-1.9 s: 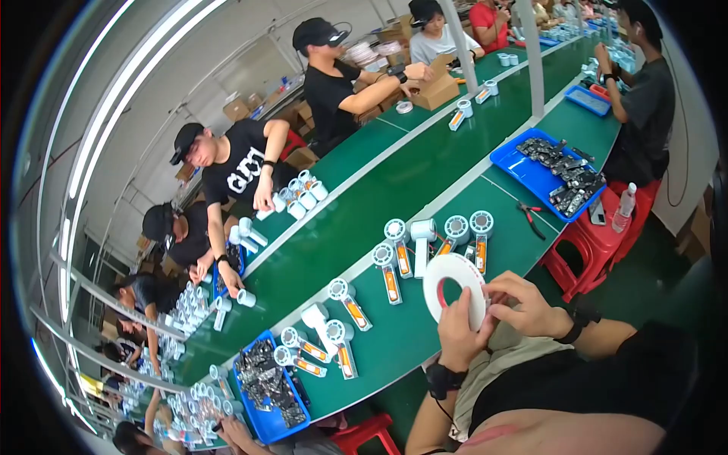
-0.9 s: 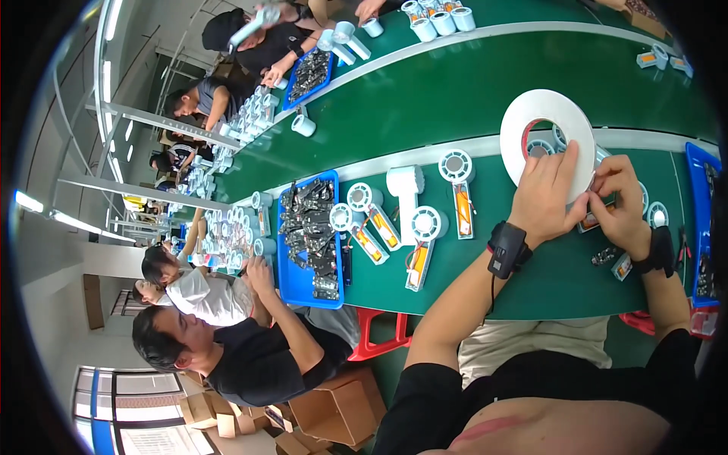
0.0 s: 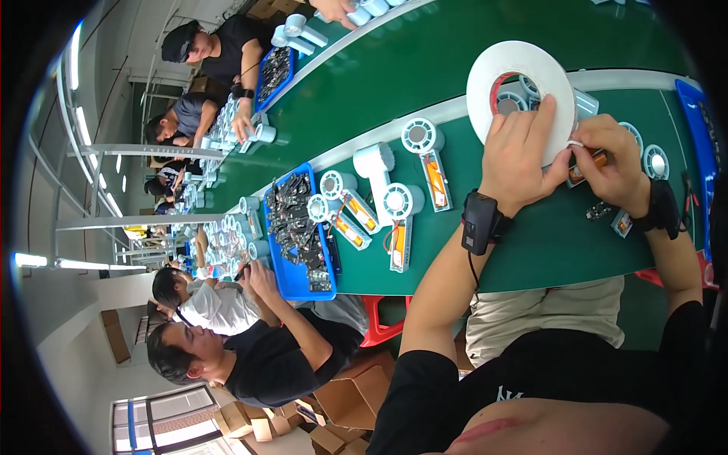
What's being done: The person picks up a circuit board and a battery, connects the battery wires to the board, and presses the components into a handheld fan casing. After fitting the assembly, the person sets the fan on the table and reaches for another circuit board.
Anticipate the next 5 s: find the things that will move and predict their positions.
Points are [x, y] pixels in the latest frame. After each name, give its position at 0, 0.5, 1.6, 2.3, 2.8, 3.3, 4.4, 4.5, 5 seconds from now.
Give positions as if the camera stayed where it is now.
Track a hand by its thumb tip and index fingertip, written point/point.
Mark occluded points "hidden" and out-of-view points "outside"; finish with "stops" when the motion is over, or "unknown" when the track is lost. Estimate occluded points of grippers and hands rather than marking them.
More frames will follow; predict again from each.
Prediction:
white tape roll: [520, 102] [530, 109] [534, 99] [518, 96] [507, 101] hidden [505, 97] [505, 96] hidden
left hand: [565, 155]/[548, 97] [555, 158]/[552, 109] [542, 147]/[521, 102] [546, 135]/[518, 93] [559, 140]/[536, 95] unknown
right hand: [577, 151]/[587, 141] [582, 181]/[585, 189] [599, 60]/[603, 57] [594, 37]/[598, 28] outside outside [490, 1]/outside [490, 6]/outside [549, 53]/[548, 41]

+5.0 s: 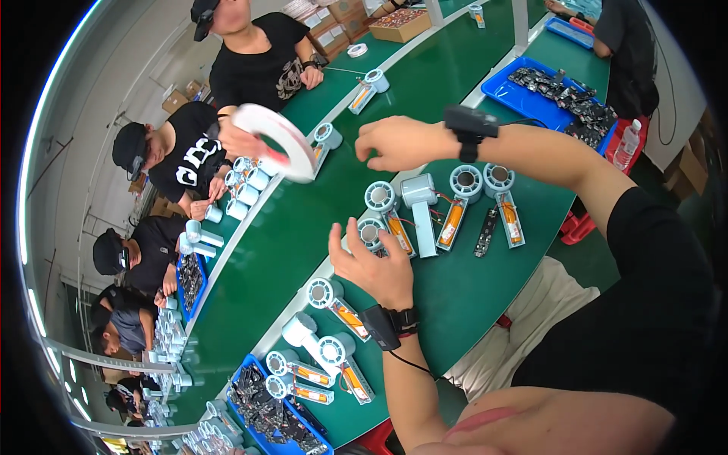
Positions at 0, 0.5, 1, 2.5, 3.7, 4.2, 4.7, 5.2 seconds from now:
light blue handheld fan casing with battery: [504, 201] [510, 204] [516, 207] [521, 200] [521, 200] [521, 200] [514, 215] [504, 218]
light blue handheld fan casing with battery: [458, 205] [452, 199] [442, 202] stops
narrow black circuit board: [486, 231] [486, 231] [486, 231] [524, 227] [496, 236] [487, 244] [485, 246] [480, 244]
left hand: [379, 231]/[353, 219] [462, 235]/[461, 215] [463, 235]/[463, 217] [499, 238]/[492, 208] [497, 241]/[496, 223] [497, 242]/[493, 230] [494, 242]/[493, 230] [475, 237]/[486, 234]
right hand: [377, 167]/[372, 158] [500, 183]/[498, 164] [507, 194]/[508, 181] [519, 233]/[521, 213] [506, 215]/[499, 209] [510, 232]/[503, 220] [512, 226]/[509, 217] [494, 238]/[495, 231]

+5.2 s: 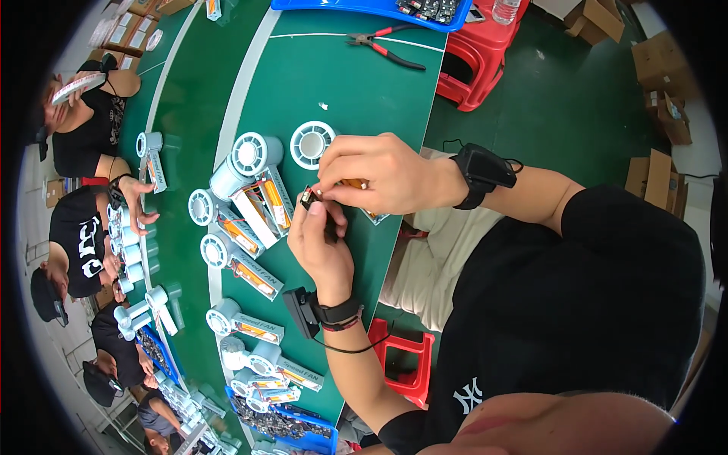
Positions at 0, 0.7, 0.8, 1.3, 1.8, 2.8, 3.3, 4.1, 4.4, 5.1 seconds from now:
narrow black circuit board: [318, 212] [319, 215] [317, 214] [318, 206] [322, 205] [326, 196] [341, 204] stops
left hand: [311, 204]/[328, 188] [303, 199]/[311, 175] [304, 197]/[307, 173] [309, 197]/[309, 174] [315, 199]/[322, 177] [320, 193]/[321, 170] [336, 203]/[343, 184] [349, 202]/[331, 179] stops
right hand: [334, 195]/[330, 188] [323, 193]/[323, 183] [321, 190]/[321, 181] [328, 193]/[329, 180] [344, 183]/[334, 180] [333, 187]/[332, 174] [353, 201]/[343, 184] [358, 193]/[350, 186] [355, 188]/[350, 180] [355, 182]/[350, 179]

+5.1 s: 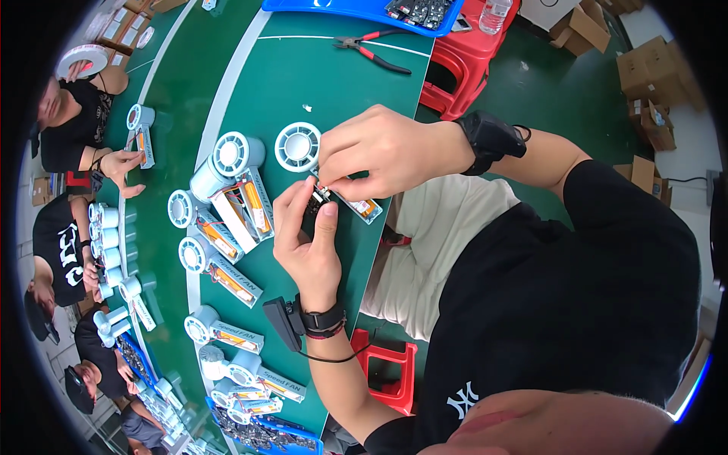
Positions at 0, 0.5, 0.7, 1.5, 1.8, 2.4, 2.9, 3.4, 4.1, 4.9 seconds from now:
narrow black circuit board: [316, 206] [318, 205] [325, 205] [311, 223] [311, 219] [308, 210] [306, 211] [313, 214] [308, 218] [321, 215]
left hand: [330, 204]/[312, 179] [333, 203]/[311, 182] [335, 203]/[315, 182] [325, 216]/[306, 193] [324, 214]/[305, 191] [320, 211]/[306, 188] [318, 213]/[303, 190] [325, 215]/[313, 193] [325, 212]/[309, 192] [323, 201]/[315, 187]
right hand: [337, 182]/[332, 180] [345, 193]/[332, 188] [345, 193]/[332, 188] [327, 192]/[330, 187] [328, 195]/[333, 191] [330, 192]/[330, 182] [331, 187]/[328, 181] [338, 186]/[331, 180] [341, 189]/[325, 180] [348, 184]/[337, 175]

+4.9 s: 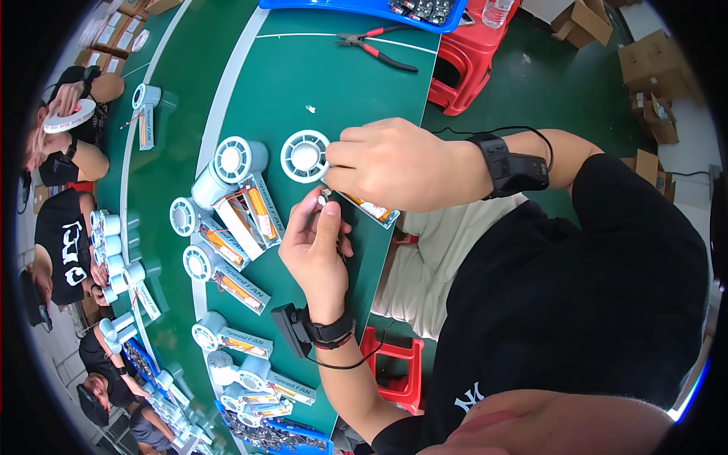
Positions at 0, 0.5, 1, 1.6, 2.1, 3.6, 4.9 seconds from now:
light blue handheld fan casing with battery: [332, 179] [332, 188] [326, 189] [320, 196] [329, 193] [267, 186] [147, 116]
light blue handheld fan casing with battery: [250, 188] [250, 188] [250, 188] [250, 188] [250, 188] [250, 188] [300, 142]
narrow black circuit board: [329, 218] [328, 226] [324, 228] [318, 233] [340, 227] [293, 197] [154, 121]
left hand: [330, 204]/[322, 190] [336, 200]/[327, 187] [333, 198]/[327, 186] [327, 195]/[328, 185] [328, 211]/[329, 191] [347, 197]/[336, 203] [339, 203]/[344, 189]
right hand: [356, 187]/[345, 178] [360, 182]/[347, 172] [370, 190]/[353, 180] [376, 186]/[363, 177] [371, 186]/[362, 174] [369, 189]/[368, 185] outside

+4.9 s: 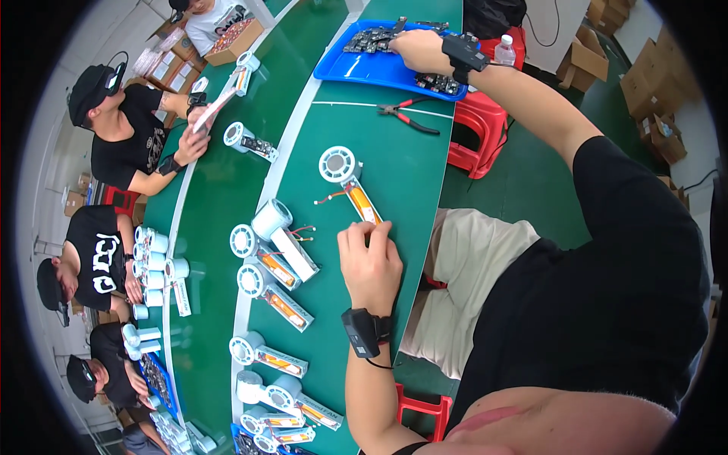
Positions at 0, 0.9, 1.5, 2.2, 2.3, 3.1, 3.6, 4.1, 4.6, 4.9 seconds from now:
light blue handheld fan casing with battery: [351, 187] [323, 147] stops
narrow black circuit board: [394, 43] [296, 184] [302, 184] stops
left hand: [382, 239]/[386, 226] [313, 171]/[291, 164] [301, 176]/[291, 171] [298, 171]/[296, 165] [299, 170]/[297, 163] [303, 171]/[298, 166] [299, 175]/[294, 168] stops
right hand: [406, 53]/[398, 49] [293, 140]/[283, 138] [311, 162]/[305, 159] [311, 158]/[306, 155] [311, 156]/[307, 153] [312, 159]/[305, 157] [309, 162]/[305, 159] [306, 156]/[303, 153] [301, 152]/[298, 149] [304, 148]/[296, 145]

